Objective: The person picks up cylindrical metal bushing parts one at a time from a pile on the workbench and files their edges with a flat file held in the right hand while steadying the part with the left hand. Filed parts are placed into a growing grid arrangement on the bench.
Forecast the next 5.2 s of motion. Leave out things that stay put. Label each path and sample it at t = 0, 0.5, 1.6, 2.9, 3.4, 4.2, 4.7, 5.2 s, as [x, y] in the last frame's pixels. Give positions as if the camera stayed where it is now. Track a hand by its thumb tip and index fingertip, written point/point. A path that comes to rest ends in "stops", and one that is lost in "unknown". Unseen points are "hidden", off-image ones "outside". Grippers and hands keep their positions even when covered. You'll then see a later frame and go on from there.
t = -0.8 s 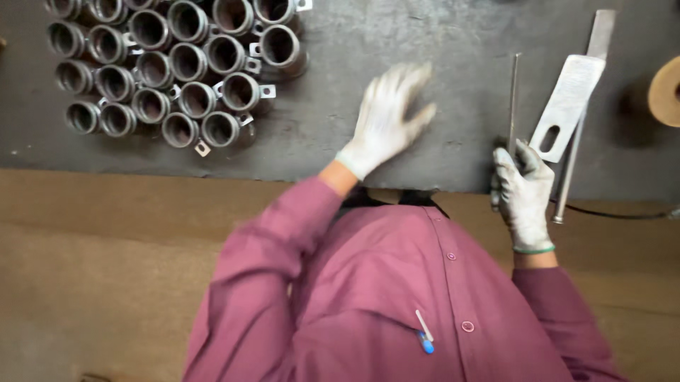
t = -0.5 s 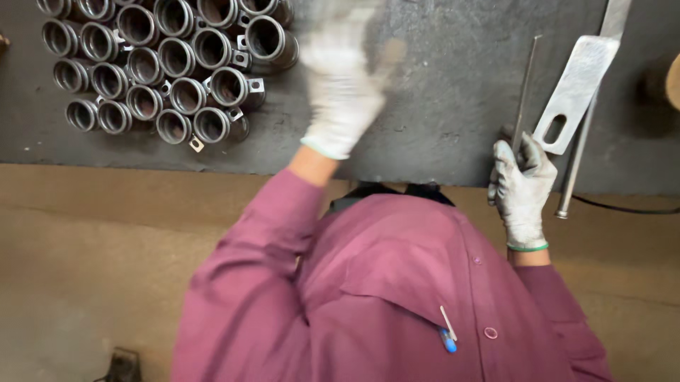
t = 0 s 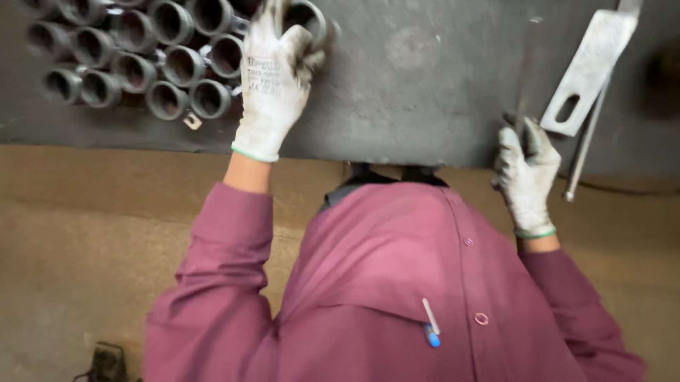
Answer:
flat metal file: [526, 80] [402, 123] [508, 84] [559, 85] [488, 129] [463, 90] [491, 105] [455, 164]
cylindrical metal bushing with tab: [305, 27] [373, 105] [345, 70] [278, 17] stops
cylindrical metal bushing with tab: hidden hidden hidden outside [440, 101] [431, 102] [407, 109] [412, 116]
left hand: [318, 61]/[306, 51] [374, 132]/[372, 117] [349, 98]/[341, 88] outside [423, 111]/[447, 78] [416, 116]/[445, 80] [379, 72]/[432, 78] [386, 81]/[428, 79]
right hand: [499, 132]/[500, 119] [422, 158]/[420, 123] [498, 124]/[517, 99] [527, 129]/[529, 113] [494, 177]/[509, 145] [481, 127]/[489, 94] [493, 152]/[504, 125] [482, 206]/[482, 176]

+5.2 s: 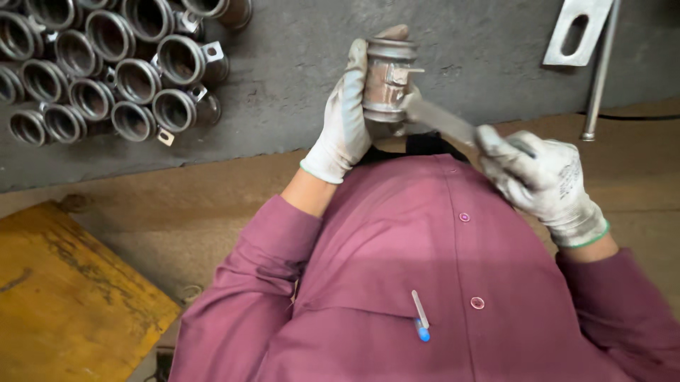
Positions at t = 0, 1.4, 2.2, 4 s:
flat metal file: [448, 124] [498, 105] [500, 41] [515, 19]
cylindrical metal bushing with tab: [389, 81] [372, 123] [379, 70] outside
left hand: [350, 47]/[401, 33] [338, 79]/[419, 82] [335, 64]/[374, 46] unknown
right hand: [486, 164]/[481, 132] [541, 145]/[544, 118] [514, 89]/[529, 56] [519, 77]/[537, 45]

